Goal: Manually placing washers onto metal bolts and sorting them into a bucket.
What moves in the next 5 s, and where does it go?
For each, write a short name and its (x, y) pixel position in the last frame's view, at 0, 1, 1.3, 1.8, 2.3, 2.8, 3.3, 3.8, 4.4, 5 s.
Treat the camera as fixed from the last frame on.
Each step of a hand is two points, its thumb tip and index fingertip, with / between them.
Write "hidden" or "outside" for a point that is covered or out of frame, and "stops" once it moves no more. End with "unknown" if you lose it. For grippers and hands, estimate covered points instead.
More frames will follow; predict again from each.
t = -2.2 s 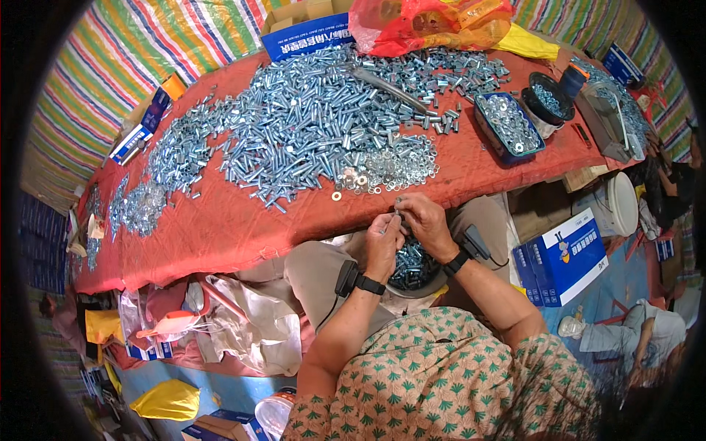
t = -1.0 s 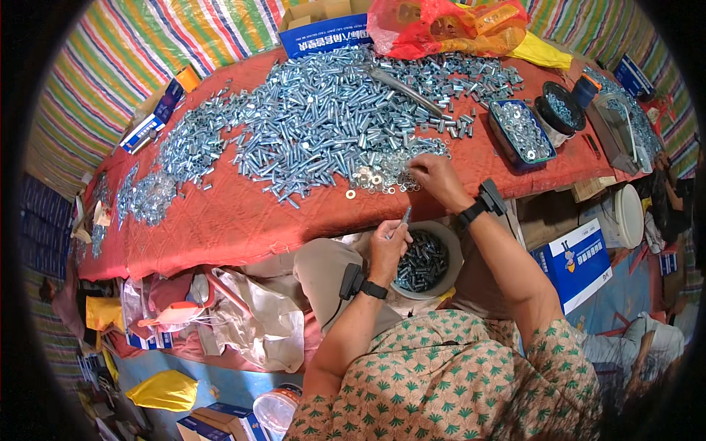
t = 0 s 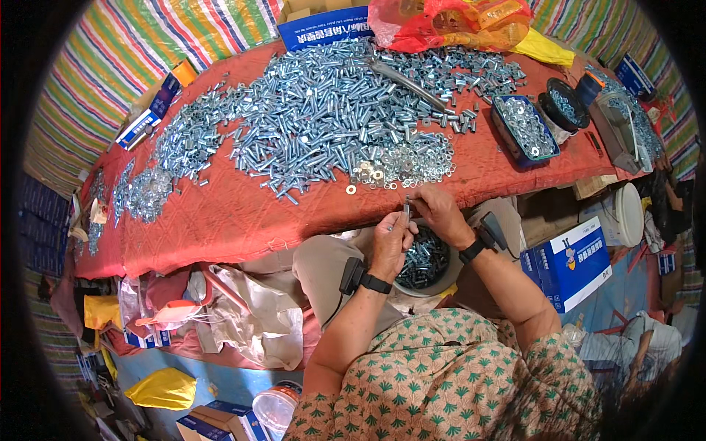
steel sleeve anchor bolt: (406, 212) (416, 221) (414, 218) (412, 213) (413, 213) (421, 220) (428, 226) (433, 235) stops
small metal washer: (407, 202) (418, 213) (416, 212) (413, 211) (413, 210) hidden hidden hidden hidden hidden
small steel nut: hidden hidden hidden hidden hidden (424, 207) (435, 217) (436, 227) stops
left hand: (404, 213)/(410, 216) (414, 223)/(417, 227) (410, 221)/(413, 224) (412, 222)/(412, 220) (412, 219)/(415, 221) (417, 225)/(419, 226) (424, 233)/(425, 232) (425, 240)/(430, 240) stops
right hand: (413, 201)/(415, 197) (426, 214)/(421, 203) (425, 228)/(417, 209) (445, 150)/(444, 145) (441, 172)/(441, 168) (427, 214)/(423, 204) (433, 225)/(432, 215) (438, 232)/(426, 213) (432, 225)/(425, 199) (433, 230)/(426, 197)

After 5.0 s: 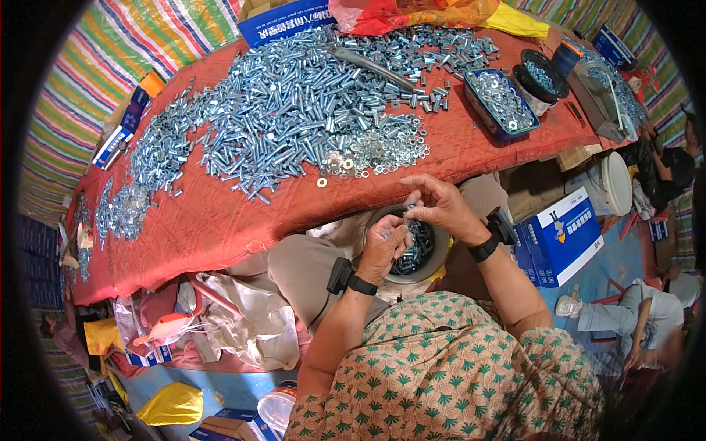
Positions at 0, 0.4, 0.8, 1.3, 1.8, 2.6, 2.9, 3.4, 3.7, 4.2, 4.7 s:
steel sleeve anchor bolt: (407, 219) (407, 219) (406, 220) (406, 219) (407, 214) (415, 227) (416, 225) (401, 225) (404, 222) (403, 218) (384, 207)
small steel nut: (410, 210) (412, 211) (411, 209) (410, 207) (409, 205) (417, 213) (420, 216) hidden hidden hidden (384, 199)
left hand: (405, 225)/(407, 225) (406, 228)/(406, 226) (405, 227)/(403, 224) (404, 226)/(405, 227) (403, 224)/(405, 225) (411, 234)/(409, 231) (412, 236)/(411, 232) (408, 230)/(409, 228) (405, 227)/(405, 226) (403, 226)/(402, 224) (386, 216)/(386, 218)
right hand: (411, 216)/(399, 183) (413, 218)/(400, 182) (408, 213)/(402, 178) (423, 217)/(407, 193) (418, 208)/(413, 198) (429, 227)/(415, 210) (424, 229)/(413, 213) (411, 218)/(408, 174) (410, 218)/(407, 175) (405, 214)/(409, 174) (413, 216)/(419, 181)

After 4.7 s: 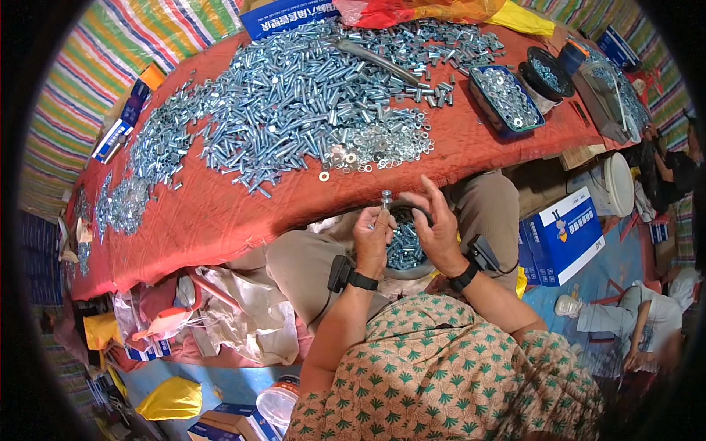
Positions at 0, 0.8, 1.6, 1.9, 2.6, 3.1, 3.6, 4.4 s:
steel sleeve anchor bolt: hidden hidden (319, 198) (303, 176) (330, 163) (351, 154) (363, 162) hidden
short metal sleeve: hidden hidden hidden hidden hidden (356, 138) (366, 155) hidden
left hand: (388, 211)/(388, 213) (395, 223)/(396, 221) (315, 192)/(319, 184) (293, 168)/(297, 160) (322, 154)/(331, 151) (351, 156)/(360, 159) (364, 165)/(372, 167) (311, 155)/(320, 155)
right hand: (416, 212)/(423, 176) (410, 239)/(421, 196) (334, 145)/(328, 143) (350, 135)/(342, 131) (342, 111)/(336, 104) (363, 128)/(359, 123) (370, 151)/(367, 146) (358, 156)/(358, 153)

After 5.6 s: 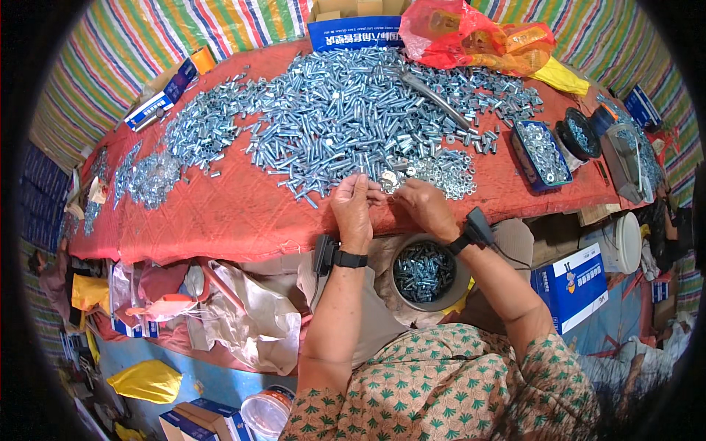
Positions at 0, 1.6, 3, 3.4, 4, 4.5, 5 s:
left hand: (362, 176)/(368, 179) (397, 186)/(400, 192) (410, 192)/(412, 200) (414, 194)/(416, 202) (420, 199)/(421, 205) (426, 201)/(427, 209) (426, 205)/(429, 211)
right hand: (403, 196)/(399, 191) (458, 183)/(454, 173) (455, 179)/(453, 172) (480, 169)/(477, 164) (468, 160)/(468, 157) (448, 179)/(447, 177) (440, 189)/(439, 184)

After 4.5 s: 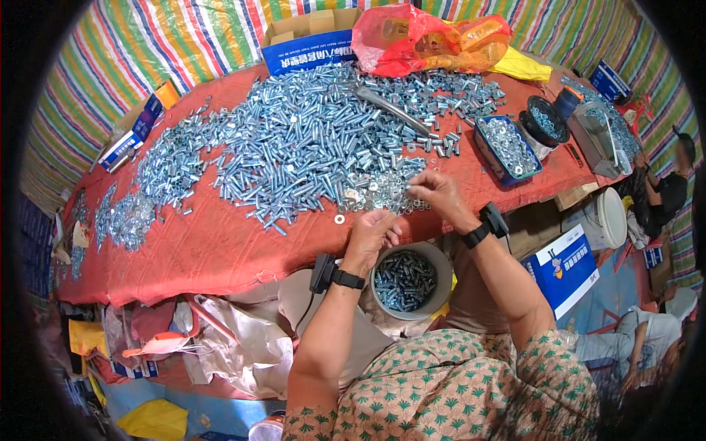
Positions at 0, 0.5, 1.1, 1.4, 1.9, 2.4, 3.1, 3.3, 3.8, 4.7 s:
steel sleeve anchor bolt: hidden (395, 217) (400, 221) (408, 222) (405, 223) (406, 223) (391, 218) (392, 219) (415, 241) hidden
small steel nut: (408, 190) (399, 198) (407, 211) (413, 213) hidden hidden (392, 212) hidden hidden hidden
left hand: (393, 213)/(395, 221) (392, 218)/(397, 223) (398, 225)/(399, 231) (401, 231)/(403, 235) (402, 227)/(404, 230) (401, 227)/(402, 229) (390, 222)/(391, 225) (392, 225)/(393, 228) (408, 241)/(409, 233) (307, 196)/(298, 180)
right hand: (413, 188)/(412, 186) (405, 200)/(404, 195) (413, 218)/(402, 208) (415, 221)/(403, 207) (406, 210)/(403, 177) (409, 215)/(413, 180) (421, 228)/(435, 192) (410, 239)/(425, 197) (437, 232)/(453, 197) (414, 272)/(409, 246)

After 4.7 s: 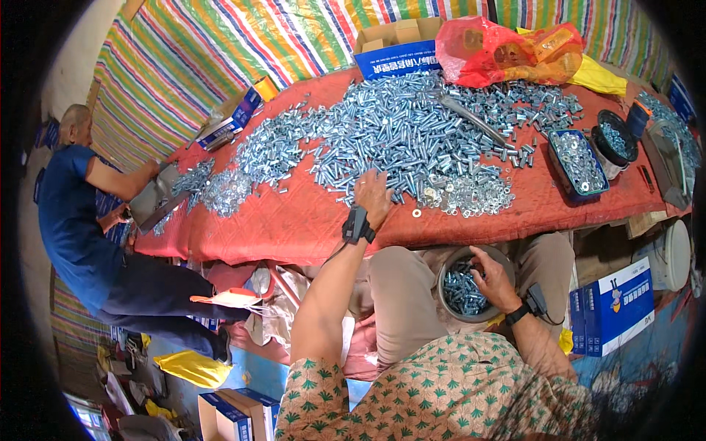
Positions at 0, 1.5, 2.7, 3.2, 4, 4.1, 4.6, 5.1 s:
handful of steel bolts: hidden (380, 175) (463, 259) (458, 260) (468, 289) (466, 290) (465, 285) (463, 275)
left hand: (392, 190)/(385, 175) (382, 170)/(384, 171) (469, 267)/(473, 254) (449, 255)/(463, 251) (476, 290)/(480, 282) (473, 289)/(475, 281) (473, 288)/(477, 281) (459, 267)/(467, 262)
right hand: (475, 272)/(474, 246) (478, 272)/(474, 254) (474, 264)/(474, 255) (470, 273)/(468, 265) (469, 271)/(461, 265) (465, 275)/(458, 262) (471, 275)/(465, 265) (491, 257)/(489, 250)

